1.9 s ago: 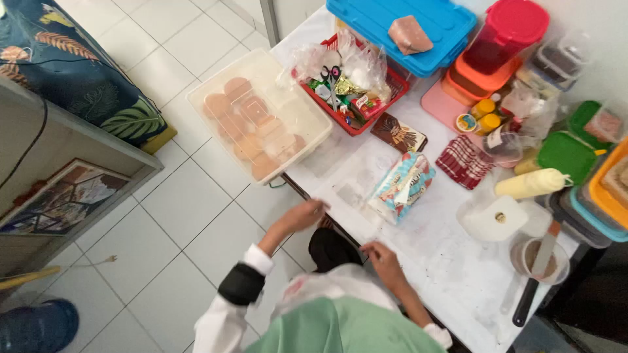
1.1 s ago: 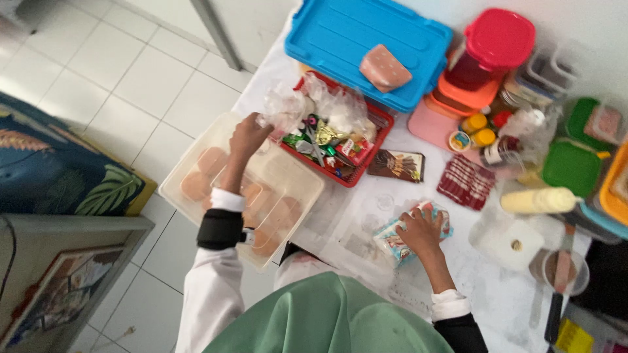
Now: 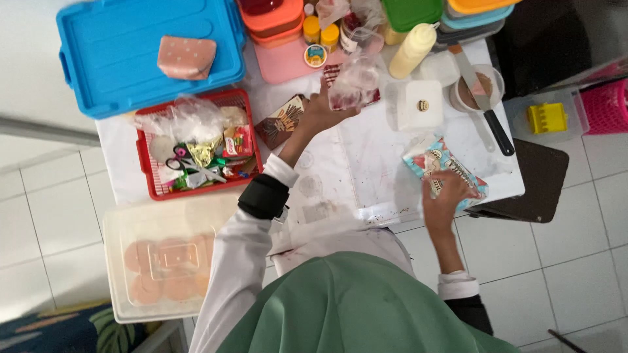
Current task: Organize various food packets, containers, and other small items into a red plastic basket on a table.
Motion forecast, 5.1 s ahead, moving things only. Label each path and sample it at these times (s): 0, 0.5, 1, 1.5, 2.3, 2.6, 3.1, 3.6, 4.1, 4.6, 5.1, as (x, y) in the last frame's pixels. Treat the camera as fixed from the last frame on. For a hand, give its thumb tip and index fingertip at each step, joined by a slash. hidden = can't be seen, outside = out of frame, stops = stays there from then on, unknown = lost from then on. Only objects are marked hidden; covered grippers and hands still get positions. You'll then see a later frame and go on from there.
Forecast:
crumpled clear plastic bag: (353, 80) (371, 90) stops
translucent lidded egg box: (169, 257) (169, 257) (194, 236) (174, 253) (170, 210) (174, 195) (150, 208) stops
red plastic basket: (199, 144) (199, 144) (216, 122) (230, 137) (321, 184) (319, 190) (306, 195) stops
green and red Ladaku sachet: (235, 142) (235, 142) (235, 142) (235, 142) (235, 142) (235, 142) (235, 142) (346, 197) (378, 187) (411, 183) (392, 187)
large knotted bag of white powder: (199, 122) (199, 122) (199, 122) (199, 122) (199, 122) (199, 122) (199, 122) (199, 122) (319, 172) (285, 172) (171, 195)
clear bag with butter: hidden hidden hidden hidden (328, 164) (328, 164) (328, 164) (328, 164) (331, 162) (302, 169) (204, 202)
left hand: (357, 112)/(330, 83) (247, 195)/(225, 186) (222, 268)/(209, 300) (191, 297)/(191, 290) (165, 253)/(155, 250) (165, 238)/(154, 235) (173, 214)/(145, 213) (302, 194)/(285, 165) (301, 170)/(307, 166) (266, 165)/(269, 161) (139, 198)/(142, 197)
right hand: (422, 181)/(432, 176) (363, 179)/(362, 177) (263, 140)/(266, 132) (279, 158)/(276, 146) (375, 203)/(372, 188) (376, 204)/(378, 193) (357, 206)/(340, 178) (356, 207)/(338, 195) (380, 193)/(383, 186) (412, 184)/(433, 172) (393, 177)/(428, 164)

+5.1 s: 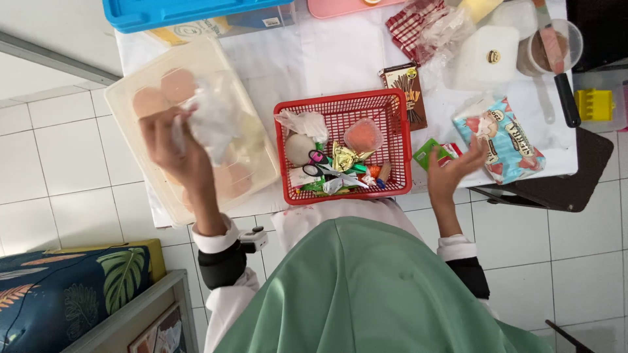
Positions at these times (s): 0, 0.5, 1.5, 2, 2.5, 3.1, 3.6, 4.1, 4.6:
green and red Ladaku sachet: (437, 154) (429, 165) stops
large knotted bag of white powder: (211, 123) (201, 151) stops
clear bag with butter: (247, 132) (230, 137) stops
small clear tub with orange contents: (362, 136) (358, 138) (362, 145) (440, 133) (451, 140) stops
gold foil wrapper: (347, 157) (353, 157) (362, 154) (449, 140) (433, 145) (415, 145) stops
small bag of white powder: (303, 124) (303, 124) (319, 132) (319, 137) (314, 124) (273, 77) (265, 75) stops
black-handled scissors: (327, 169) (327, 169) (327, 169) (326, 173) (327, 146) (295, 73) (299, 70) stops
small round mirror: (299, 148) (299, 148) hidden hidden (316, 148) (292, 92) (303, 87) stops
shiny green foil packet: hidden hidden hidden (339, 172) (339, 172) (338, 154) (340, 153) (456, 92) (447, 92)
small orange packet: (373, 174) (373, 174) (373, 174) (373, 174) (373, 174) (373, 174) (415, 145) (438, 129) (439, 111)
green and red Ladaku sachet: hidden hidden hidden hidden hidden hidden hidden (430, 102) (413, 103)
green and white packet: hidden hidden hidden (287, 189) (287, 189) (287, 189) (287, 189) (320, 160) (318, 138)
left hand: (184, 115)/(188, 113) (183, 152)/(155, 142) (323, 154)/(326, 130) (316, 151)/(322, 140) (305, 146)/(317, 134) (280, 77)/(272, 69) (296, 121)/(270, 82) (314, 177)/(326, 129) (320, 158)/(319, 109)
right hand: (436, 146)/(479, 135) (354, 170)/(352, 147) (357, 166)/(363, 148) (442, 144)/(462, 130) (432, 158)/(472, 122) (356, 190)/(331, 155) (351, 175)/(338, 156) (439, 106)/(461, 85) (382, 151)/(377, 129)

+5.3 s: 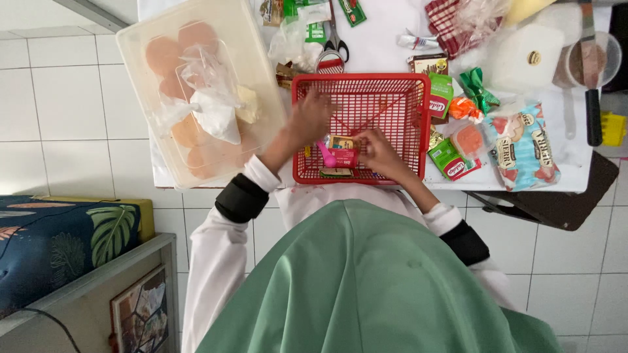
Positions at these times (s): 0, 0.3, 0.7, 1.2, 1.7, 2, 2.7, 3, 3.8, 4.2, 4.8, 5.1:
large knotted bag of white powder: (214, 114) (214, 114) (214, 114) (214, 114) (214, 114) (214, 114) (195, 126) (261, 144) (348, 155) (345, 153) (351, 153) (368, 148)
pink spoon with seasoning sachets: (336, 154) (336, 157) (336, 152) (366, 108) (418, 43) (404, 48) stops
small silvery sachets: hidden hidden hidden (335, 78) (345, 43) stops
left hand: (323, 120)/(334, 107) (319, 151)/(329, 128) (321, 146)/(324, 140) (336, 87)/(334, 71) (333, 91)/(329, 88) (250, 134)/(230, 126) (200, 137)/(188, 120) (243, 158)/(244, 135) (346, 168)/(330, 133) (342, 159)/(334, 138) (346, 166)/(339, 139) (359, 167)/(358, 129)
right hand: (355, 157)/(355, 139) (335, 182)/(343, 140) (340, 160)/(348, 143) (373, 124)/(378, 109) (439, 51)/(427, 50) (410, 69)/(411, 61) (335, 148)/(329, 142) (320, 160)/(314, 142) (357, 160)/(355, 158) (347, 169)/(350, 149) (356, 169)/(358, 149) (371, 166)/(376, 146)

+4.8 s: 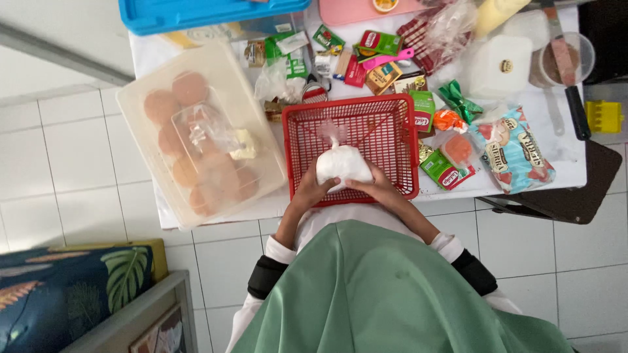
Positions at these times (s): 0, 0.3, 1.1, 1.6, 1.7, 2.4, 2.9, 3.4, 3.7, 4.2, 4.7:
large knotted bag of white powder: (342, 167) (355, 160) (379, 131) (376, 131) (376, 132) (365, 134) (370, 129) (385, 125) stops
small bag of white powder: (279, 82) (279, 82) (279, 82) (279, 82) (279, 82) (279, 82) (279, 82) (272, 94) (268, 83) (358, 126) (368, 148)
left hand: (339, 179)/(330, 155) (351, 179)/(344, 143) (374, 166)/(372, 125) (370, 165)/(376, 127) (369, 160)/(374, 126) (258, 154)/(220, 146) (253, 158)/(221, 143) (250, 156)/(227, 153) (257, 156)/(226, 147) (269, 151)/(233, 142) (265, 150)/(228, 143)
right hand: (349, 181)/(350, 162) (363, 176)/(365, 157) (400, 141)/(404, 118) (397, 151)/(388, 131) (401, 149)/(400, 128) (406, 152)/(396, 135) (342, 130)/(338, 116) (283, 102)/(286, 90) (281, 94)/(281, 89) (368, 133)/(370, 130) (380, 152)/(382, 146)

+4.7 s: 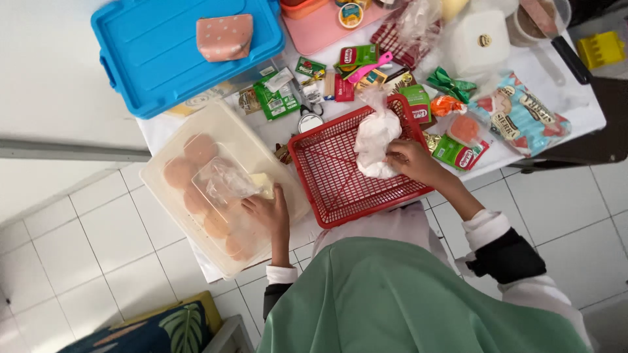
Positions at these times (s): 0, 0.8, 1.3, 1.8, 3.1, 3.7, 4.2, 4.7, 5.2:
clear bag with butter: (257, 184) (304, 186) (413, 183) (424, 193) (404, 189) stops
small clear tub with orange contents: (464, 128) (464, 128) (464, 128) (464, 128) (402, 151) (327, 159) (328, 166) (332, 171) (332, 171)
left hand: (278, 184)/(243, 187) (317, 200)/(305, 181) (416, 202)/(438, 172) (419, 200)/(434, 174) (372, 218)/(387, 190) (363, 223)/(369, 217) (367, 221)/(372, 220) (379, 231)/(375, 219) (353, 199)/(337, 189)
right hand: (386, 159)/(387, 153) (408, 163)/(400, 150) (455, 190)/(457, 177) (487, 181)/(492, 171) (401, 178)/(416, 132) (332, 181)/(318, 152) (333, 180)/(321, 160) (473, 133)/(474, 130) (409, 98)/(426, 78)

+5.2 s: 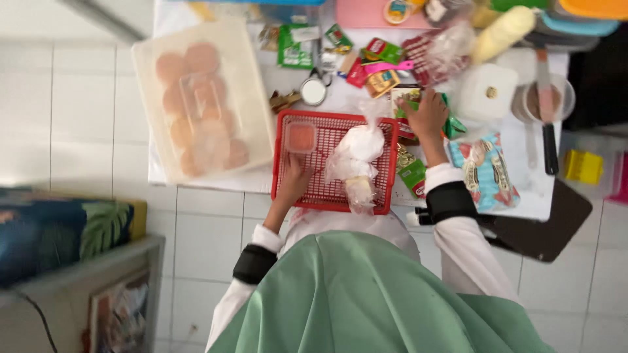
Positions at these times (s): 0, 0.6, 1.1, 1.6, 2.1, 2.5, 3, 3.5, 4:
small clear tub with orange contents: (301, 137) (290, 136) (298, 146) (303, 155) (300, 158) (302, 159) (299, 160) (285, 134) (282, 131)
green and red Ladaku sachet: (413, 112) (410, 104) (415, 87) (394, 120) (394, 120) (394, 120) (394, 120) (394, 120) hidden
brown Pocky box: (405, 102) (400, 81) (400, 86) (401, 65) (287, 115) (317, 116) (298, 119) (299, 113) (306, 103)
left hand: (311, 168)/(300, 153) (286, 147)/(293, 149) (295, 158)/(298, 162) (299, 166)/(295, 173) (299, 170)/(284, 160) (303, 169)/(288, 167) (309, 176)/(295, 156) (295, 152)/(282, 134) (290, 151)/(280, 143)
right hand: (402, 101)/(425, 91) (409, 86)/(423, 78) (407, 85)/(413, 72) (417, 67)/(423, 53) (305, 113)/(291, 103) (290, 123)/(276, 113) (321, 124)/(312, 110) (319, 124)/(314, 100) (381, 83)/(383, 77)

